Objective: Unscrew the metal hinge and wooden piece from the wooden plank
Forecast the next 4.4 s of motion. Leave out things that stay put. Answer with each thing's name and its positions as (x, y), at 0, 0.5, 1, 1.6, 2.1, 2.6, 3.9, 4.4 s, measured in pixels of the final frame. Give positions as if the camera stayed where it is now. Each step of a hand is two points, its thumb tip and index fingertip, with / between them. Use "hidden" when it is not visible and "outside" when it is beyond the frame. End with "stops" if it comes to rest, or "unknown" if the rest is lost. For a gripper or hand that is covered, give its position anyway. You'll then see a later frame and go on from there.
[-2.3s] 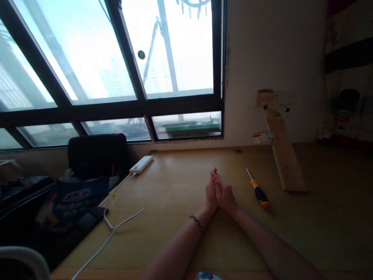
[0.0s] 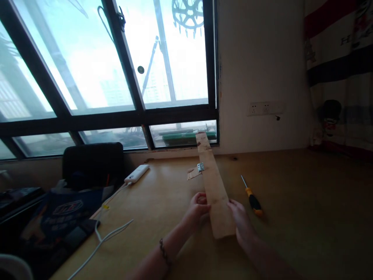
long wooden plank: (214, 187) (214, 191) (215, 194) stops
yellow and black screwdriver: (252, 198) (252, 198) (252, 198) (252, 198) (249, 191) (245, 192) (215, 155) (214, 155)
small wooden piece: (193, 173) (195, 176) (196, 180) (196, 181) (197, 180) hidden (196, 174) (196, 174)
metal hinge: (200, 167) (204, 171) (204, 175) stops
left hand: (211, 209)/(207, 197) (209, 212)/(206, 201) (211, 213)/(207, 202) (201, 198)/(197, 192) (195, 191)/(193, 187) unknown
right hand: (226, 200)/(223, 200) (222, 208)/(220, 208) unknown

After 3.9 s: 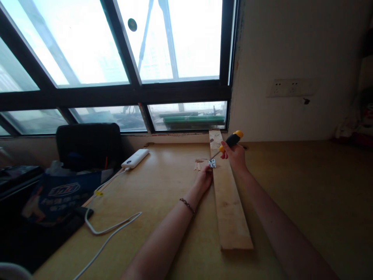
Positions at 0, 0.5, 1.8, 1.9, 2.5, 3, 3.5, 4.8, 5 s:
yellow and black screwdriver: (229, 143) (228, 145) (235, 142) (235, 142) (232, 145) (229, 144) (231, 145) (240, 145) (239, 145)
left hand: (212, 165)/(212, 163) (212, 165)/(213, 163) (209, 165)/(211, 167) (209, 165)/(211, 169) (209, 167)/(210, 171) (209, 168)/(212, 172) (209, 167)/(212, 172) (209, 166)/(210, 168) (209, 166)/(210, 168)
right hand: (223, 142)/(226, 154) (222, 143)/(225, 154) (227, 143)/(230, 146) (227, 144)/(229, 147) (221, 146)/(227, 148) (219, 150)/(223, 148) (217, 151)/(222, 149) (226, 144)/(230, 148) (227, 144)/(230, 147)

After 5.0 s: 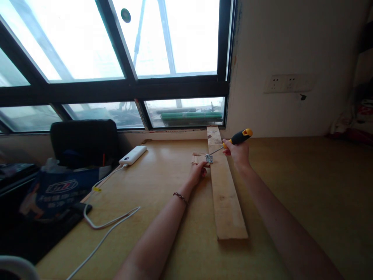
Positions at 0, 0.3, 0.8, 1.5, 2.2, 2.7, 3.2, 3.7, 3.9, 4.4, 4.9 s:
yellow and black screwdriver: (235, 140) (230, 143) (241, 138) (249, 177) stops
right hand: (223, 139)/(227, 142) (219, 143)/(222, 146) (230, 139)/(233, 136) (251, 174)/(242, 171) (253, 173)/(244, 169) (242, 170)/(247, 163) (208, 171)/(211, 148) (206, 166)/(207, 154) stops

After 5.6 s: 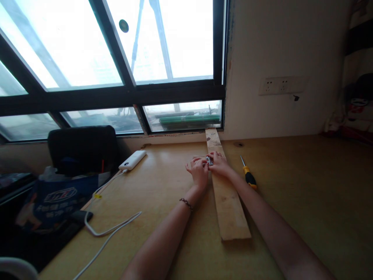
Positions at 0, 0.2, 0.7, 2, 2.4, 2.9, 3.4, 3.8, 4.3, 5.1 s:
left hand: (207, 164)/(208, 163) (207, 163)/(208, 163) (204, 159)/(204, 159) (207, 158)/(206, 157) (208, 159)/(206, 157) (208, 158)/(207, 158) (208, 155)/(207, 154) (208, 156)/(206, 156) (206, 155)/(203, 156) (210, 206)/(212, 206)

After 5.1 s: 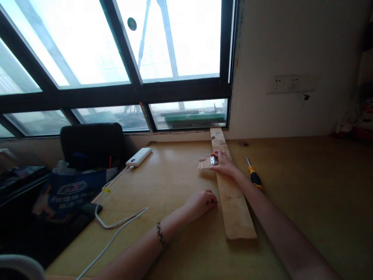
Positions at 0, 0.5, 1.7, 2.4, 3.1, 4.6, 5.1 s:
small wooden piece: (204, 164) (202, 164) (167, 167) (167, 168) (162, 168) stops
dark metal screw: (216, 202) hidden hidden hidden hidden (177, 171) (176, 166)
left hand: (215, 205)/(217, 205) (208, 193)/(208, 195) (163, 166)/(160, 172) (173, 170)/(168, 170) (177, 172)/(178, 171) (175, 171)/(175, 172) (176, 167)/(174, 168)
right hand: (211, 169)/(212, 155) (208, 169)/(209, 156) (219, 176)/(221, 160) (235, 179)/(235, 168) (235, 179)/(236, 167) (235, 179)/(236, 168) (233, 181)/(233, 169)

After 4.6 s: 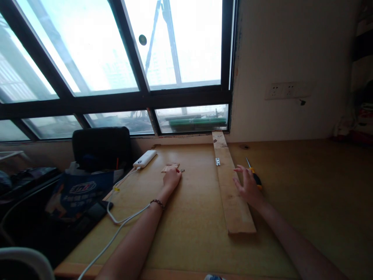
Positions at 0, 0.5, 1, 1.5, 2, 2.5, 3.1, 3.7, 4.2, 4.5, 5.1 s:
yellow and black screwdriver: (255, 177) (255, 177) (255, 177) (255, 177) (255, 177) (255, 177) (256, 170) (262, 159) (251, 120) (238, 128) (238, 137)
left hand: (180, 171)/(179, 173) (181, 168)/(178, 169) (180, 167)/(177, 170) (179, 167)/(173, 166) (179, 167)/(172, 168) (181, 164)/(178, 164) (209, 164)/(210, 165) (218, 160)/(220, 160) stops
right hand: (236, 178)/(236, 168) (234, 180)/(234, 169) (234, 180)/(234, 170) (234, 180)/(234, 169) (234, 180)/(234, 171) (242, 177)/(241, 171) (250, 178)/(248, 175) (255, 169)/(246, 158) (251, 125)/(250, 127) (236, 132)/(238, 137) (232, 137)/(234, 143)

